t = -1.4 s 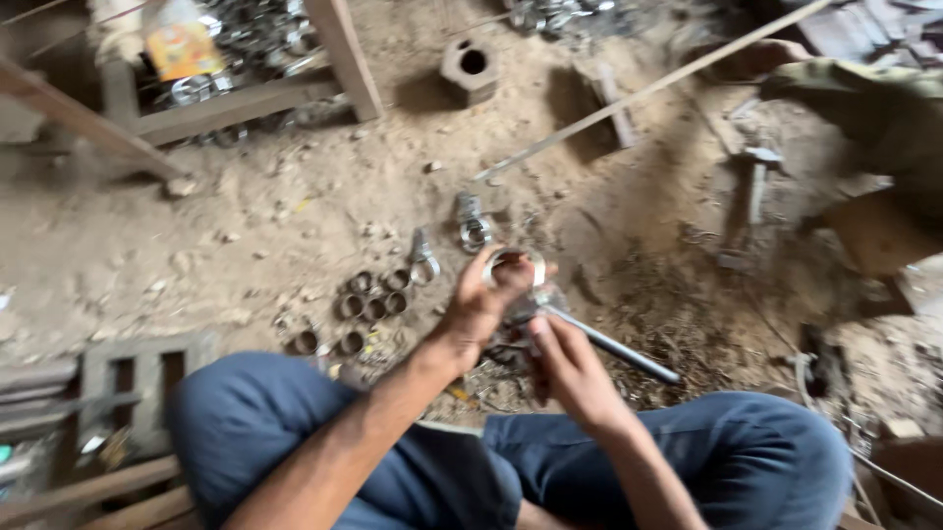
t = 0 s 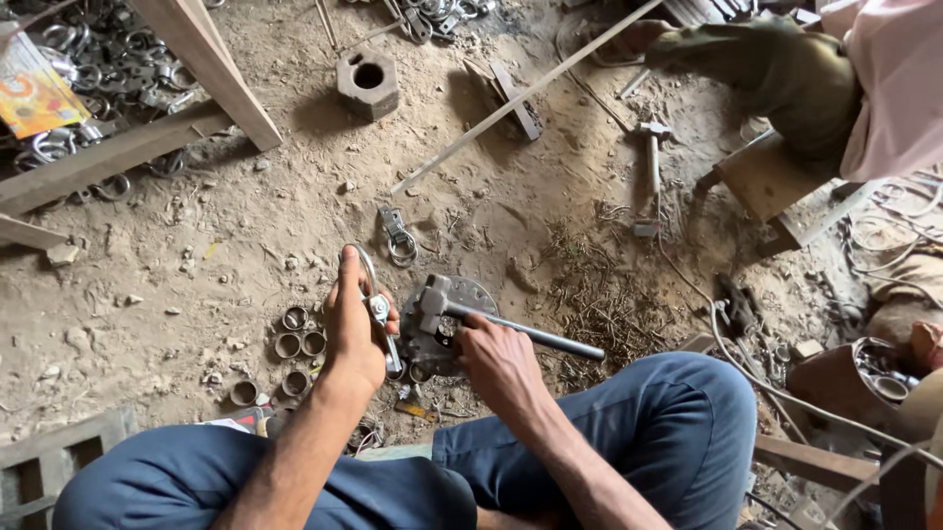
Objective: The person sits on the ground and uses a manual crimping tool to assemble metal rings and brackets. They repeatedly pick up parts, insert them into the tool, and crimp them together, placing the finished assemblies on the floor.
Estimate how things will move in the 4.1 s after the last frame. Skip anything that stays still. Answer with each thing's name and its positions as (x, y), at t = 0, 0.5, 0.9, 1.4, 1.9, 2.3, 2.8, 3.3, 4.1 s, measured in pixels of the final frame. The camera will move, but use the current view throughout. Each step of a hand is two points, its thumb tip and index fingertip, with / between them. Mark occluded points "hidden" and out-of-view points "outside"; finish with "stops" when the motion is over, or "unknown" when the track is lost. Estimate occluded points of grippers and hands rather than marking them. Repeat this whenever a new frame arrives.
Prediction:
metal ring and bracket assembly: (379, 309) (384, 296) (400, 288) (394, 291) (385, 298) (419, 293) (429, 294) (421, 322) (411, 306)
small open-ended wrench: hidden (456, 314) (445, 321) (449, 317) (439, 313) (458, 325) (466, 332) (456, 343) (473, 317)
left hand: (347, 253)/(367, 286) (342, 259)/(373, 277) (362, 259)/(388, 269) (344, 258)/(379, 271) (329, 260)/(377, 280) (352, 258)/(403, 273) (360, 250)/(408, 262) (407, 257)/(435, 273) (388, 257)/(396, 286)
right hand: (461, 359)/(471, 349) (466, 323)/(462, 308) (453, 332)/(444, 299) (454, 327)/(443, 294) (454, 334)/(443, 302) (456, 340)/(446, 303) (455, 347)/(448, 301) (458, 362)/(441, 325) (468, 322)/(466, 298)

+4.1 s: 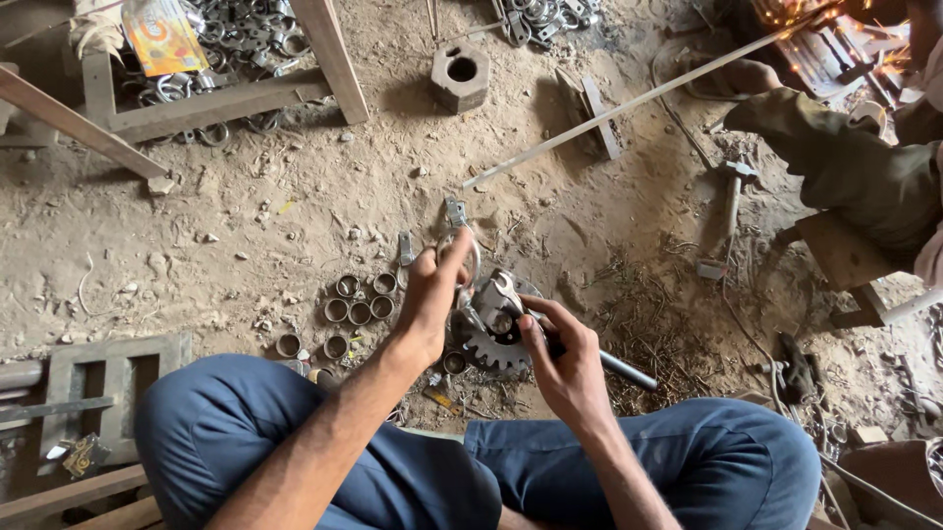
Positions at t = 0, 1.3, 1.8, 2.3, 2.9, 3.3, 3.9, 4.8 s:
metal ring and bracket assembly: (469, 291) (544, 329) (534, 324) (521, 322) (544, 323) (542, 320) (525, 300) (484, 254)
small open-ended wrench: (528, 314) (596, 322) (571, 345) (532, 367) (595, 326) (618, 299) (591, 286) (531, 323)
left hand: (459, 240)/(457, 270) (548, 358)/(538, 352) (537, 333)/(520, 347) (524, 337)/(510, 345) (553, 343)/(535, 349) (539, 330)/(533, 343) (510, 300)/(514, 305) (478, 266)/(475, 249)
right hand: (523, 317)/(523, 295) (576, 313)/(583, 295) (560, 327)/(564, 304) (523, 341)/(529, 313) (581, 309)/(583, 288) (596, 293)/(598, 273) (580, 293)/(583, 272) (525, 332)/(518, 290)

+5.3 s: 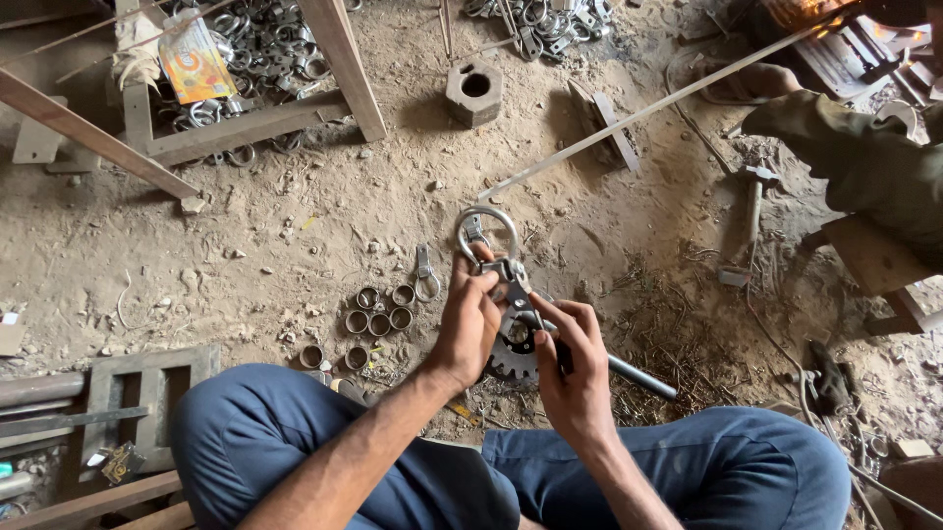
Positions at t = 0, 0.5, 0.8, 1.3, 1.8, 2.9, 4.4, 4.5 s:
metal ring and bracket assembly: (497, 265) (489, 296) (485, 298) (487, 303) (475, 273) (481, 242) (519, 272) (523, 280)
small open-ended wrench: (542, 324) (526, 329) (517, 333) (521, 333) (554, 308) (510, 349) hidden hidden
left hand: (493, 277)/(487, 257) (463, 261)/(494, 280) (459, 260)/(492, 290) (459, 263)/(494, 298) (469, 264)/(474, 271) (485, 247)/(476, 250) (518, 278)/(519, 248) (523, 294)/(525, 261)
right hand: (542, 336)/(537, 294) (524, 345)/(525, 300) (512, 352)/(508, 313) (519, 350)/(509, 314) (555, 317)/(549, 292) (523, 360)/(513, 342) (517, 339)/(522, 297) (534, 327)/(551, 275)

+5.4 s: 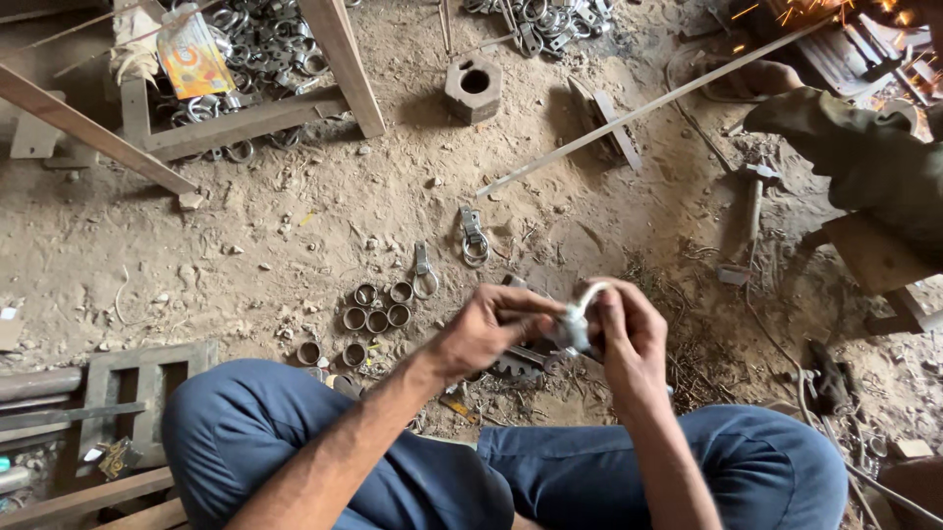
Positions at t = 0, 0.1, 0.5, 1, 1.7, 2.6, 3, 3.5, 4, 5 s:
metal ring and bracket assembly: (575, 321) (576, 336) (524, 280) (583, 324) (552, 288) (539, 289) (540, 293) (567, 296) (555, 313) (567, 351)
left hand: (548, 327)/(564, 315) (548, 335)/(572, 319) (511, 281)/(507, 255) (556, 323)/(565, 279) (536, 291)/(539, 261) (518, 291)/(522, 271) (515, 289)/(526, 270) (544, 337)/(546, 286) (553, 335)/(553, 298) (552, 385)/(579, 344)
right hand: (603, 299)/(581, 292) (586, 299)/(561, 299) (535, 336)/(537, 320) (623, 298)/(599, 298) (542, 334)/(539, 333) (535, 338)/(544, 321) (525, 342)/(555, 326) (544, 345)/(599, 291) (596, 304)/(604, 293) (584, 315)/(580, 317)

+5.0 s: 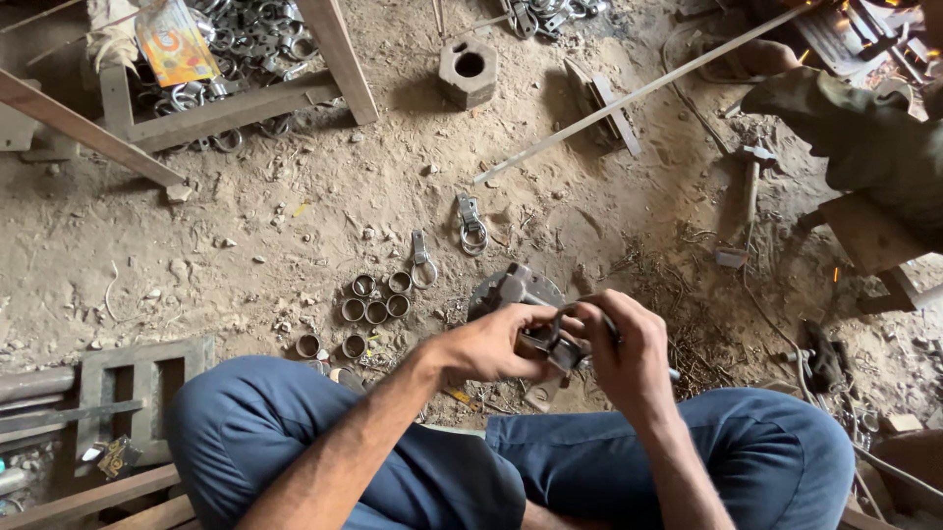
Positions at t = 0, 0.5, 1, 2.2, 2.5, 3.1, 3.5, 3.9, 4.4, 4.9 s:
metal ring and bracket assembly: (566, 342) (582, 337) (563, 299) (567, 308) (562, 308) (546, 287) (547, 286) (546, 283) (545, 292) (545, 298)
left hand: (550, 376)/(578, 334) (582, 368)/(590, 335) (559, 311)/(554, 309) (567, 325)/(562, 310) (553, 315)/(556, 324) (530, 286)/(542, 297) (534, 284)/(547, 290) (530, 284)/(548, 289) (537, 290)/(552, 300) (533, 291)/(537, 306)
right hand: (583, 305)/(579, 307) (614, 283)/(603, 307) (609, 287)/(589, 283) (603, 287)/(586, 281) (608, 287)/(580, 275) (559, 312)/(557, 306) (557, 316)/(559, 309) (557, 319)/(561, 306) (548, 332)/(565, 322) (540, 343)/(552, 329)

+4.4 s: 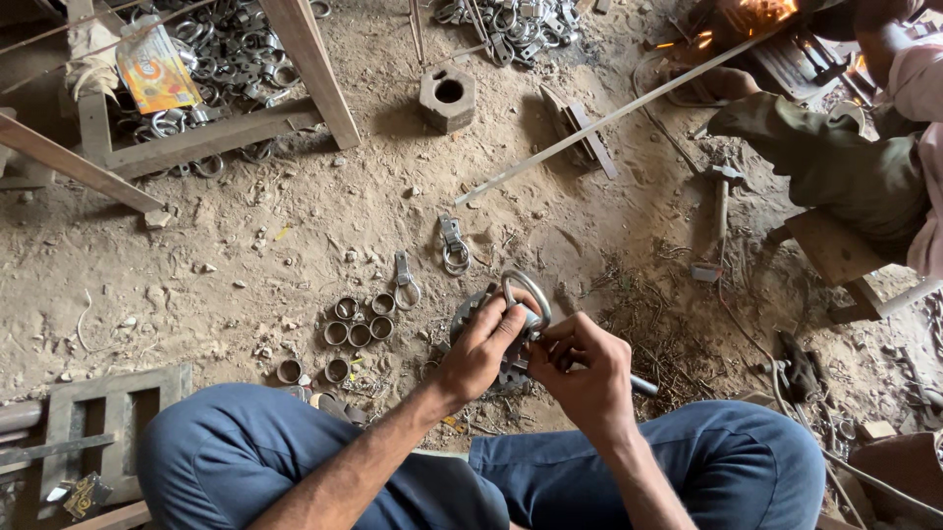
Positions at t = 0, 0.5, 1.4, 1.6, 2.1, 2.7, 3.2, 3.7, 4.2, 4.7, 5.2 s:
metal ring and bracket assembly: (526, 312) (527, 318) (439, 284) (438, 284) (470, 290) (471, 283) (484, 296) (477, 307) (478, 340) (484, 313) (469, 311)
small open-ended wrench: hidden hidden hidden hidden (528, 305) (509, 325) (523, 332) (519, 341) (524, 369) (526, 340) (506, 339)
left hand: (518, 310)/(533, 319) (515, 311)/(519, 325) (420, 277)/(445, 284) (420, 276)/(444, 284) (448, 279)/(473, 286) (447, 276)/(472, 278) (459, 278)/(494, 301) (458, 293)/(478, 311) (473, 335)/(479, 347) (478, 287)/(495, 293) (447, 252)/(479, 295)
right hand: (531, 351)/(547, 341) (523, 363)/(534, 348) (502, 363)/(504, 346) (502, 377)/(509, 358) (546, 326)/(543, 303) (516, 338)/(511, 308) (522, 338)/(512, 306) (520, 357)/(502, 316) (526, 384)/(500, 357) (531, 349)/(507, 326) (511, 357)/(490, 317)

